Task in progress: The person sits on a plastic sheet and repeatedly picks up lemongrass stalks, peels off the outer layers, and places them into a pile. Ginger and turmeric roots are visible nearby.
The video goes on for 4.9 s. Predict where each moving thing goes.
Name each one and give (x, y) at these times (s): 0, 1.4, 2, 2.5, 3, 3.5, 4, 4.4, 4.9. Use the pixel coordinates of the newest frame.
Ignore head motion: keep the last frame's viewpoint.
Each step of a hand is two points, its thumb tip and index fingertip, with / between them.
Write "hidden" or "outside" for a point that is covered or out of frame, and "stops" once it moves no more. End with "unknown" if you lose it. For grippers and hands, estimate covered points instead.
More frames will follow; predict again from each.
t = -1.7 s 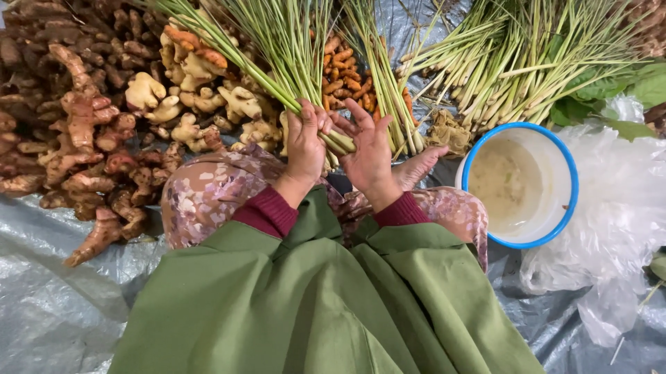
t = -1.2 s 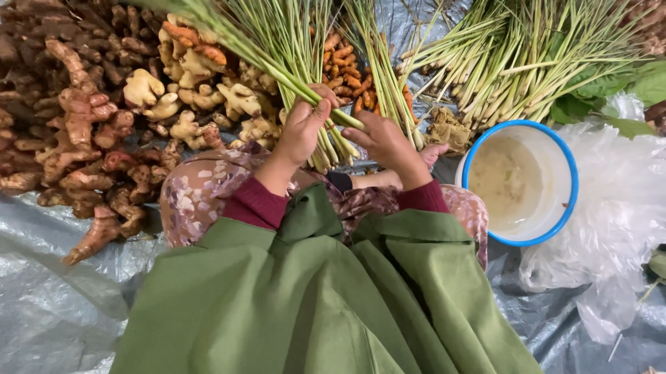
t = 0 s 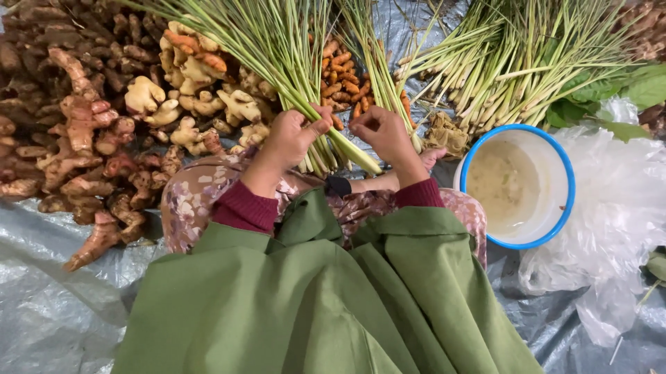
small lemongrass bundle: (281, 85) (289, 91) (231, 129) (227, 92) (233, 93) (244, 112) (223, 92) (229, 87) (228, 117)
left hand: (332, 124)/(332, 125) (342, 137)/(343, 137) (309, 106)/(305, 106) (289, 100)/(292, 101) (316, 107)/(315, 106) (334, 125)/(333, 120) (276, 98)/(282, 100) (294, 98)/(297, 101) (312, 108)/(315, 111)
right hand: (350, 130)/(353, 126) (377, 122)/(378, 121) (357, 128)/(359, 112) (381, 110)/(382, 122) (400, 112)/(402, 95) (384, 124)/(379, 96) (371, 127)/(379, 122) (397, 121)/(399, 88) (345, 152)/(348, 123)

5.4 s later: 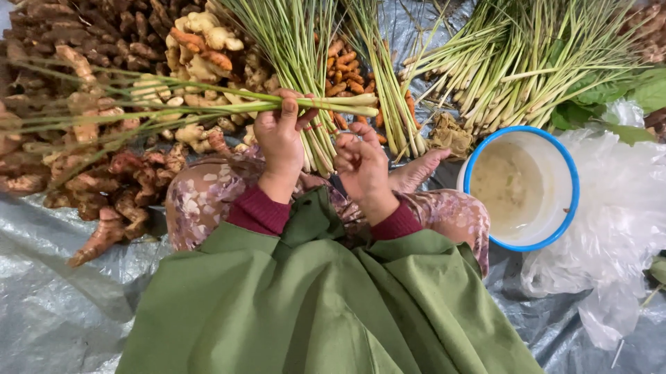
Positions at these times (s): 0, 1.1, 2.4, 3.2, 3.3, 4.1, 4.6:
small lemongrass bundle: (229, 105) (258, 87) (319, 76) (330, 74) (327, 74) (323, 78) (299, 72)
left hand: (288, 99)/(293, 100) (327, 111)/(326, 111) (337, 115)/(343, 115) (353, 137)/(350, 122) (351, 134)/(348, 120) (340, 123)/(340, 123) (328, 121)/(327, 103)
right hand: (349, 146)/(356, 126) (385, 126)/(394, 112) (317, 151)/(320, 153) (330, 148)/(331, 148) (326, 148)/(328, 147) (327, 152)/(327, 139) (311, 152)/(321, 137)

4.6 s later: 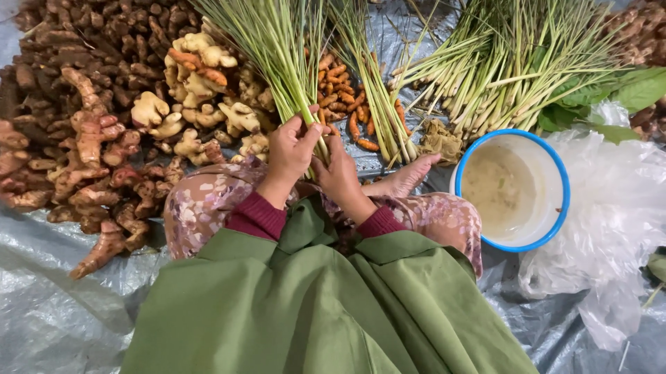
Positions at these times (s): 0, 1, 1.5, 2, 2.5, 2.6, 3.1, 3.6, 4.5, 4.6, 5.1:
small lemongrass bundle: hidden hidden hidden (383, 92) (411, 70) (403, 77) (419, 62) (330, 77) (300, 81) stops
left hand: (323, 128)/(321, 112) (320, 135)/(277, 110) (324, 142)/(333, 128) (356, 157)/(342, 159) (350, 160)/(346, 155) (349, 159)/(345, 154) (349, 129)/(355, 122) (351, 129)/(355, 137) (338, 127)/(341, 128) stops
right hand: (308, 159)/(318, 145) (328, 138)/(328, 129) (351, 138)/(347, 121) (385, 143)/(406, 132) (411, 117)/(425, 113) (409, 127)/(417, 130) (412, 109)/(405, 119) (343, 136)/(340, 156) (379, 137)/(391, 135) (374, 143)/(391, 139) (406, 133)/(410, 136)

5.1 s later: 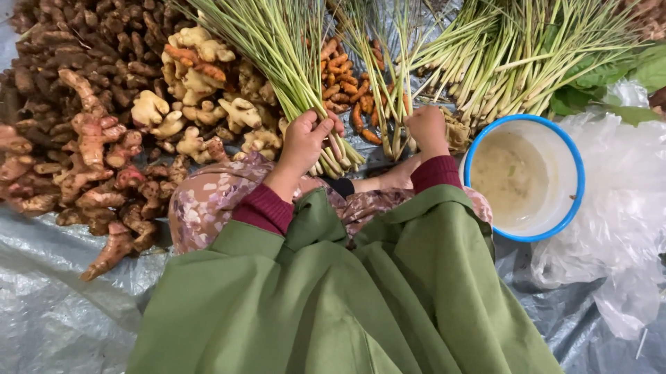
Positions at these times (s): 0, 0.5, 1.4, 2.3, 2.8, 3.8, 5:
small lemongrass bundle: (291, 73) (294, 76) (294, 75) (281, 73) (268, 89) (215, 101) (253, 86)
left hand: (330, 115)/(335, 115) (332, 117)/(336, 117) (324, 109)/(329, 104) (327, 114)/(328, 104) (340, 118)/(339, 114) (298, 97)/(299, 94) (322, 116)/(322, 113)
right hand: (407, 120)/(411, 123) (386, 134)/(390, 134) (329, 136)/(331, 121) (345, 124)/(334, 136) (398, 112)/(350, 110) (378, 129)/(395, 128) (386, 117)/(388, 104)

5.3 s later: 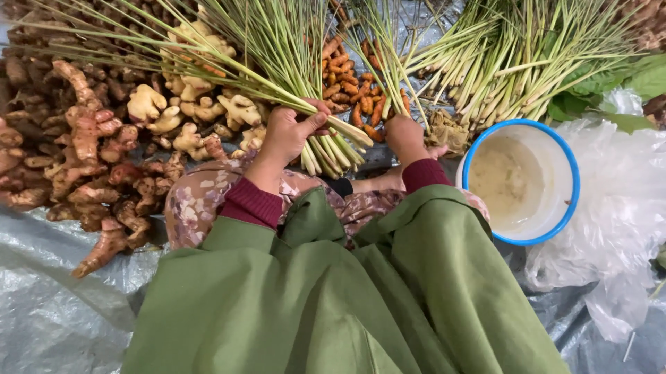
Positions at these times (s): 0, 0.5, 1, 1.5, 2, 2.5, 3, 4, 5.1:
small lemongrass bundle: (255, 81) (267, 84) (292, 94) (234, 92) (224, 115) (225, 107) (223, 125) (246, 145) (245, 88)
left hand: (325, 112)/(327, 109) (337, 122)/(337, 120) (348, 138)/(348, 134) (308, 99)/(310, 96) (298, 98)/(297, 93) (317, 104)/(315, 102) (315, 108)/(315, 104) (335, 115)/(336, 116) (339, 120)/(338, 118)
right hand: (389, 134)/(394, 133) (382, 130)/(379, 127) (347, 133)/(346, 123) (434, 95)/(402, 73) (336, 142)/(332, 149) (406, 117)/(405, 74) (346, 149)/(346, 126) (358, 144)/(353, 117) (389, 127)/(394, 85)

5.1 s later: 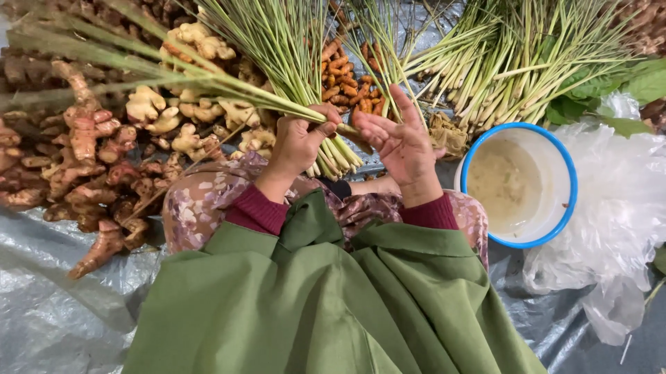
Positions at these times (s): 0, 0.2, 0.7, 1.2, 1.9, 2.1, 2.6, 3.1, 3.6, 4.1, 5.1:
small lemongrass bundle: (245, 90) (269, 84) (321, 70) (313, 72) (320, 69) (314, 67) (309, 66) (301, 65) (313, 69) hidden hidden
left hand: (339, 122)/(338, 120) (339, 125)/(338, 120) (350, 139)/(347, 110) (333, 115)/(336, 109) (347, 133)/(344, 111) (339, 124)/(334, 101) (311, 96)/(338, 111) (326, 116)/(311, 91) (341, 119)/(336, 113) (303, 123)/(278, 95) (300, 112)/(278, 79)
right hand: (389, 130)/(394, 88) (358, 134)/(365, 106) (334, 156)/(331, 149) (316, 157)/(321, 154) (323, 152)/(329, 150) (320, 152)/(329, 150) (318, 157)/(323, 151) (313, 155)/(317, 151) (326, 153)/(327, 147) (335, 128)/(337, 113) (390, 114)/(403, 108)

